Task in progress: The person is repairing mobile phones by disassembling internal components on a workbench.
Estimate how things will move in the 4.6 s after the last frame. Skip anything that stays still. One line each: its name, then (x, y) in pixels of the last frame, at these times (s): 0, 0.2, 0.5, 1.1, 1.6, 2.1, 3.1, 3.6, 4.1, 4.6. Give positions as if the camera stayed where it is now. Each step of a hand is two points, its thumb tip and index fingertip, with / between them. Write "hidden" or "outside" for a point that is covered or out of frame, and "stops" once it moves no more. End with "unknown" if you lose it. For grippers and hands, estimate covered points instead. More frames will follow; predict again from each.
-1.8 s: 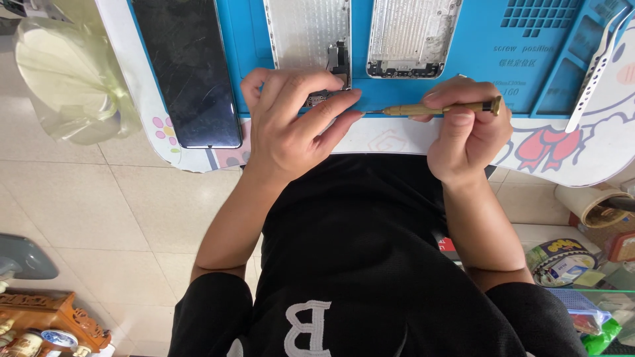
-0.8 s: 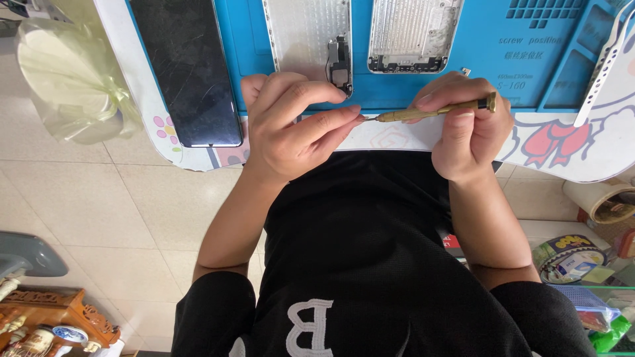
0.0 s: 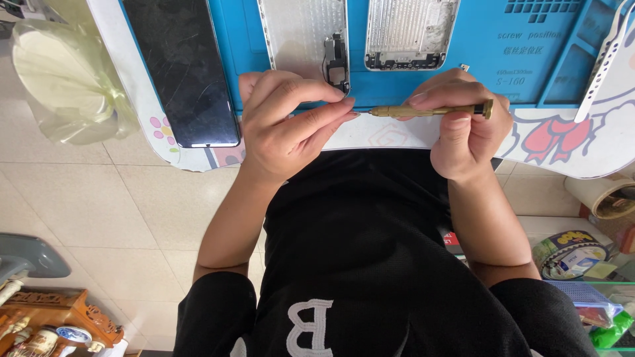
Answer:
gold precision screwdriver: (430, 111) (432, 114) (457, 95) (429, 115) (426, 111) (424, 111) stops
left hand: (359, 114)/(352, 106) (359, 116)/(352, 109) (357, 126)/(346, 112) (355, 121)/(343, 113) (355, 118)/(343, 112) (354, 120)/(344, 112) (354, 119)/(345, 110) (353, 120)/(341, 111) (352, 119)/(339, 114) (354, 119)/(339, 108)
right hand: (453, 121)/(428, 101) (433, 113)/(429, 105) (470, 94)/(455, 90) (435, 122)/(427, 104) (430, 119)/(425, 100) (428, 116)/(422, 100) (429, 115)/(421, 97) (425, 116)/(421, 98) stops

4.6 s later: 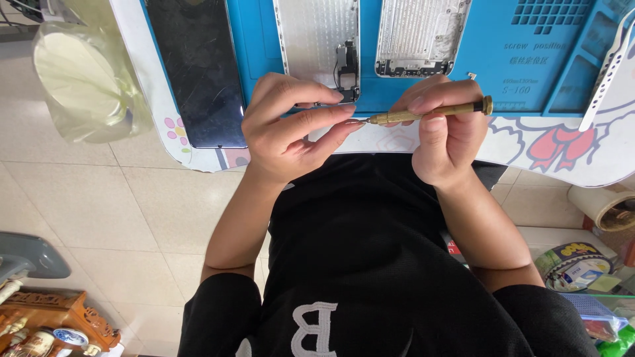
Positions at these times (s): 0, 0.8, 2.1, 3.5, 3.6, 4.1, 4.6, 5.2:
gold precision screwdriver: (427, 113) (411, 110) (378, 105) (372, 103) (370, 105) (362, 112) (351, 120) (339, 131)
left hand: (362, 122)/(349, 111) (327, 142)/(325, 127) (307, 129)/(297, 115) (306, 133)/(304, 108) (313, 135)/(308, 110) (298, 135)/(308, 114) (297, 135)/(307, 114) (319, 132)/(298, 124)
right hand: (429, 122)/(423, 103) (382, 114)/(401, 101) (344, 110)/(357, 90) (335, 105)/(347, 92) (333, 107)/(345, 94) (325, 107)/(338, 100) (310, 114)/(327, 102) (320, 119)/(329, 114)

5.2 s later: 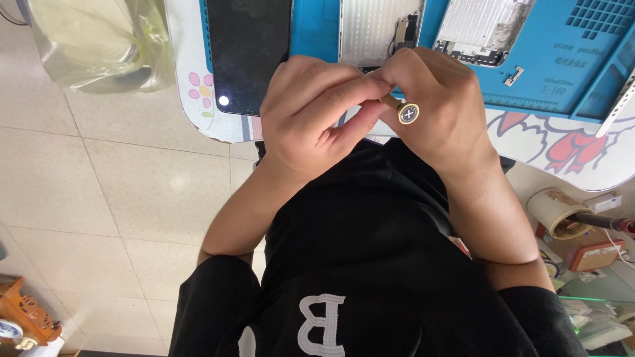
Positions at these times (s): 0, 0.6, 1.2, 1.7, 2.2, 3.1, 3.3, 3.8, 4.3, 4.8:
gold precision screwdriver: (394, 103) hidden hidden hidden (389, 89) (413, 73) (419, 71) stops
left hand: (387, 96)/(379, 81) (364, 100)/(357, 84) (325, 91)/(349, 64) (329, 89)/(349, 67) (331, 87)/(350, 65) (328, 81)/(350, 61) stops
right hand: (371, 90)/(391, 83) (379, 97)/(394, 97) (375, 106)/(411, 87) (400, 92)/(413, 88) (370, 85)/(366, 47) (368, 88)/(379, 78) (377, 81)/(388, 77) stops

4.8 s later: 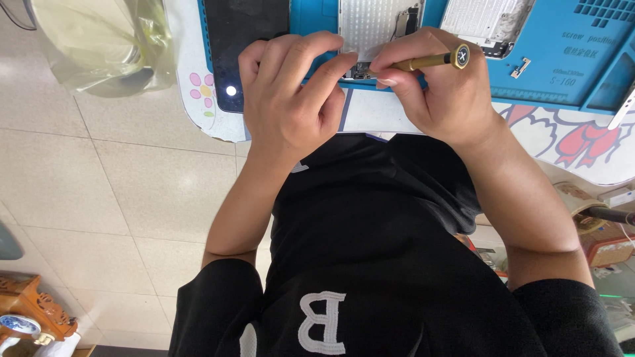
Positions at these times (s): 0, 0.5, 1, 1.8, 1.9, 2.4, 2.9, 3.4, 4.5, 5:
gold precision screwdriver: (422, 62) (393, 87) (385, 73) hidden hidden hidden hidden (436, 68) (431, 70) (421, 88)
left hand: (327, 77)/(349, 55) (330, 77)/(351, 56) (331, 83)/(352, 63) (333, 83)/(346, 71) (333, 80)/(348, 65) (334, 83)/(352, 65) (332, 79)/(357, 57) (335, 80)/(360, 56) (358, 82)/(361, 60) (354, 84)/(358, 59)
right hand: (377, 74)/(389, 68) (372, 92)/(373, 80) (369, 83)/(395, 69) (404, 79)/(394, 74) (403, 78)/(393, 76) (403, 90)/(394, 77) (402, 76)/(433, 74) (398, 83)/(423, 74) (410, 72)/(413, 62) (396, 90)/(405, 84)

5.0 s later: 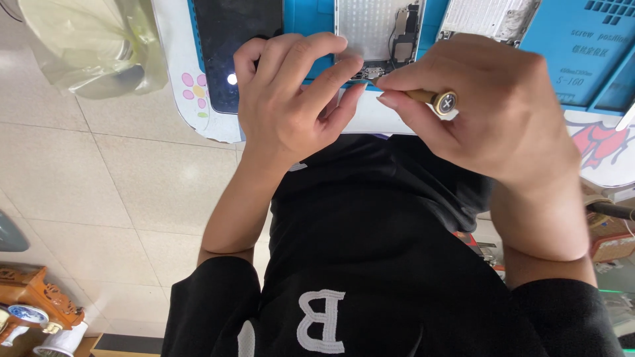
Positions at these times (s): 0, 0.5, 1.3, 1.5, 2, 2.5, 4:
gold precision screwdriver: (417, 94) (401, 94) (377, 93) (372, 97) (408, 89) (439, 86) (431, 52)
left hand: (350, 88)/(353, 62) (343, 93)/(351, 71) (354, 92)/(346, 70) (353, 91)/(345, 72) (352, 89)/(349, 68) (362, 97)/(352, 68) (325, 61)/(321, 51)
right hand: (391, 96)/(400, 90) (359, 101)/(394, 90) (357, 113)/(389, 74) (381, 99)/(366, 86) (382, 97)/(402, 85) (405, 92)/(420, 78) (425, 49)/(419, 53)

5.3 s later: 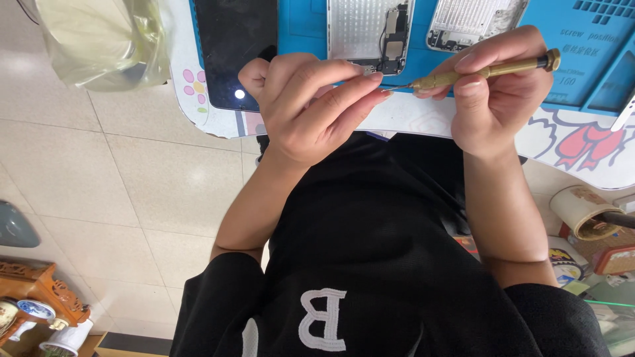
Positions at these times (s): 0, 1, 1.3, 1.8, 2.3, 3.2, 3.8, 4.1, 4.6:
gold precision screwdriver: (478, 73) (470, 76) (469, 76) (469, 75) (466, 77) (465, 89) (456, 91) (455, 88) (447, 94)
left hand: (394, 96)/(377, 74) (387, 97)/(374, 85) (390, 97)/(374, 85) (388, 97)/(372, 85) (389, 102)/(371, 87) (367, 87)/(368, 68) (367, 81)/(368, 69) stops
right hand: (468, 87)/(475, 63) (453, 85)/(462, 66) (452, 84)/(462, 67) (452, 84)/(461, 66) (450, 89)/(458, 69) (439, 83)/(441, 77) (418, 82)/(428, 77) (416, 81)/(421, 74) (419, 81)/(417, 78)

